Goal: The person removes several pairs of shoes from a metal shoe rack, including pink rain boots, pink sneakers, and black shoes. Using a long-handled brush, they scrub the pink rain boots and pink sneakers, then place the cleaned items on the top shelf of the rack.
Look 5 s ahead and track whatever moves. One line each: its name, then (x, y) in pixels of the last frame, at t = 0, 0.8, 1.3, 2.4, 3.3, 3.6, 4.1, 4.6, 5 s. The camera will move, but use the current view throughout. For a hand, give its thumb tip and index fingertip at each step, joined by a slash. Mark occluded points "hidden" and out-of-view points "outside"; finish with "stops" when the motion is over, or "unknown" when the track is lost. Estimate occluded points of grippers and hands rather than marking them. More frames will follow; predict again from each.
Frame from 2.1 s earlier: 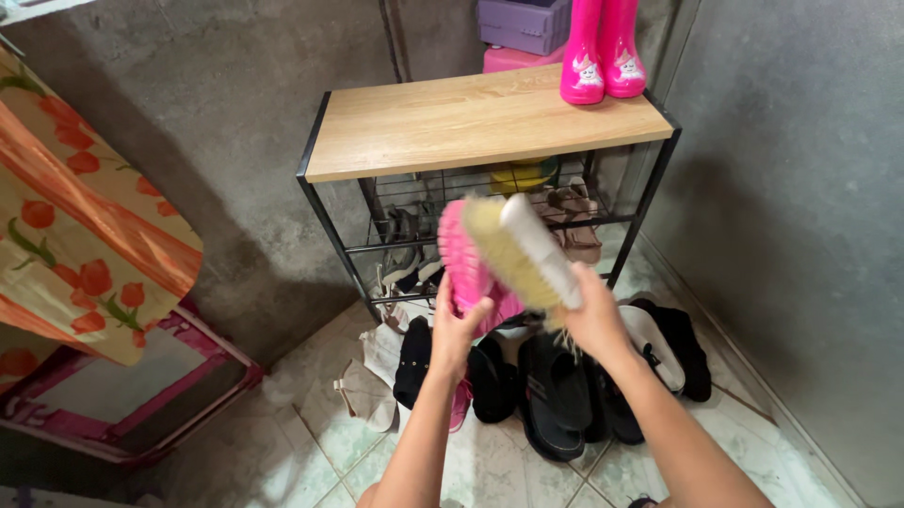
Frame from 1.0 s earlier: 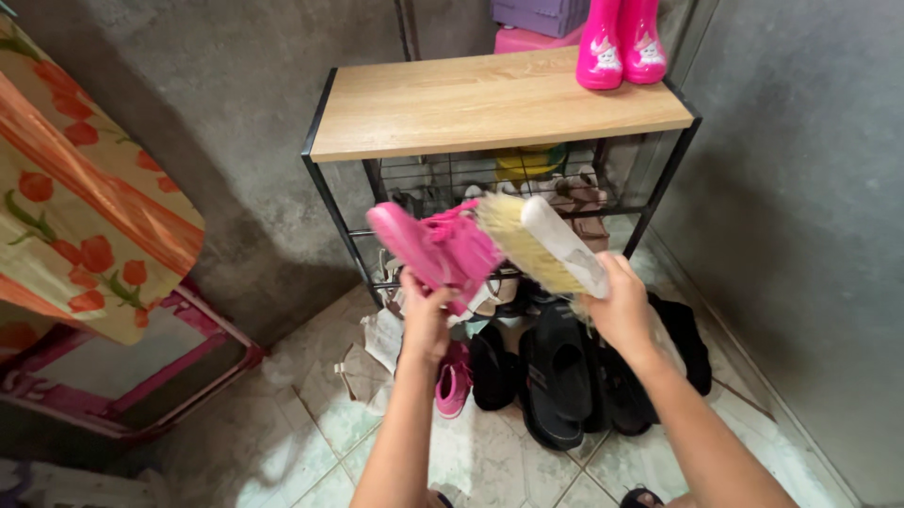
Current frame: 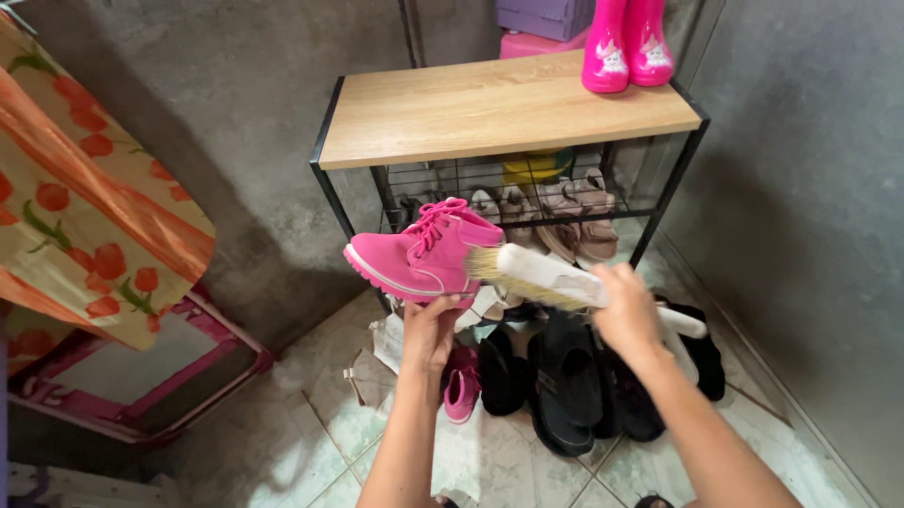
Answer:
pink lace-up ankle boot: (424, 258) (434, 264) (450, 258) (464, 280) (488, 311) (502, 322) (506, 331) (502, 341) (499, 322)
white long-handled brush: (548, 278) (568, 248) (574, 254) (547, 271) (615, 250) (564, 273) (537, 287) (533, 294) (589, 266)
left hand: (454, 298)/(439, 269) (468, 297)/(455, 272) (454, 288)/(448, 267) (459, 287)/(498, 295) (454, 290)/(481, 299) (475, 294)/(493, 298) (478, 301)/(490, 307) (486, 310)/(488, 307) (474, 299)/(483, 304)
right hand: (596, 298)/(587, 270) (610, 290)/(612, 264) (619, 291)/(619, 267) (586, 293)/(582, 264) (640, 285)/(644, 253) (611, 297)/(603, 266) (594, 298)/(582, 280) (591, 306)/(580, 288) (625, 303)/(627, 278)

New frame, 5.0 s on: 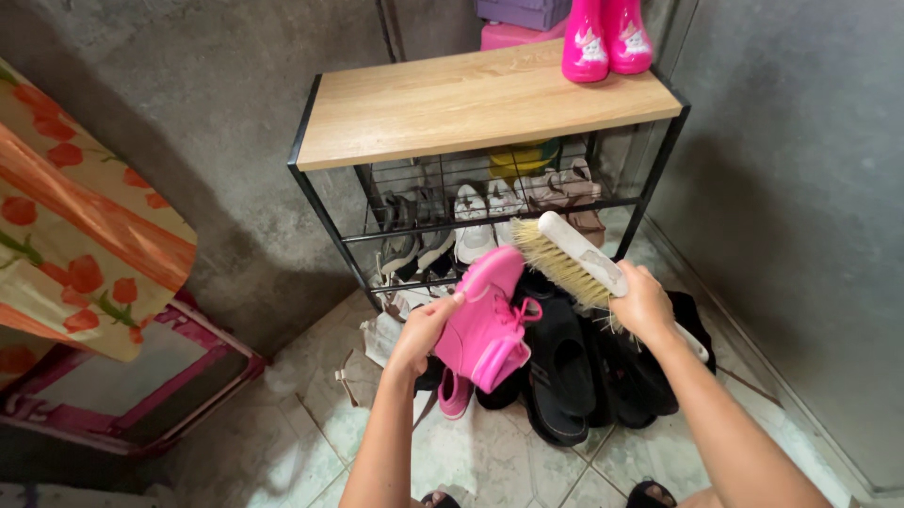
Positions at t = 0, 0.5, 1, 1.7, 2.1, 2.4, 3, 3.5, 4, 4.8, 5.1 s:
pink lace-up ankle boot: (484, 320) (481, 313) (487, 305) (506, 315) (521, 239) (537, 89) (527, 58) (539, 46) (537, 42) (543, 30) (539, 40)
white long-handled brush: (575, 261) (565, 356) (567, 343) (609, 351) stops
left hand: (459, 298)/(469, 303) (458, 295)/(464, 308) (457, 290)/(467, 304) (469, 286)/(482, 304) (426, 260)/(467, 256) (453, 262)/(478, 258) (478, 213)/(480, 202) (544, 116)/(538, 77) (551, 109)/(544, 67) (551, 94)/(537, 60) (544, 170)/(543, 136)
right hand: (612, 298)/(614, 272) (575, 364)/(581, 348) (577, 361)/(586, 349) (554, 283)/(542, 272) (581, 237)/(571, 234) (594, 137)/(595, 134) (530, 111)/(557, 76) (542, 96)/(568, 67) (549, 89)/(579, 65) (567, 81)/(583, 62) (568, 157)/(577, 132)

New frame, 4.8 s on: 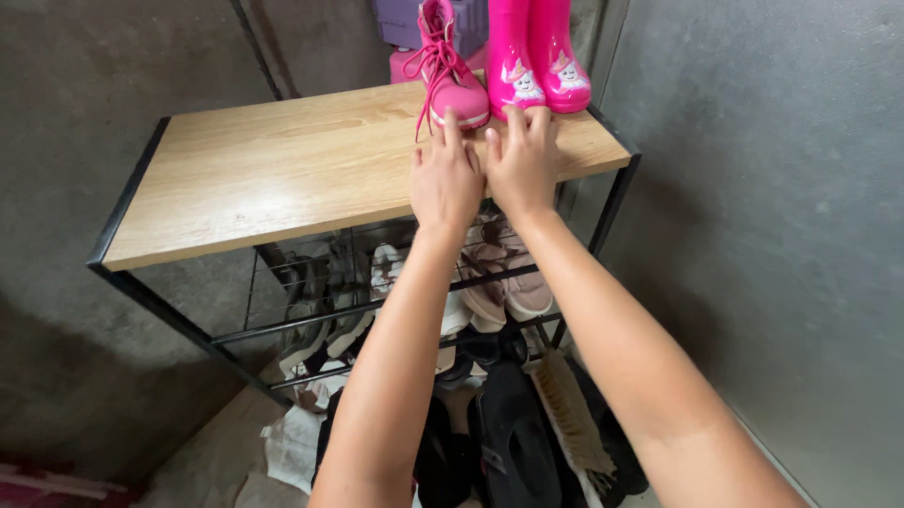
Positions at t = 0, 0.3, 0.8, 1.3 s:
left hand: (471, 150)/(448, 109) (472, 249)/(466, 208) (415, 438)/(407, 413) (381, 505)/outside
right hand: (488, 134)/(505, 111) (501, 230)/(508, 200) (555, 443)/(580, 416) (562, 480)/(590, 470)

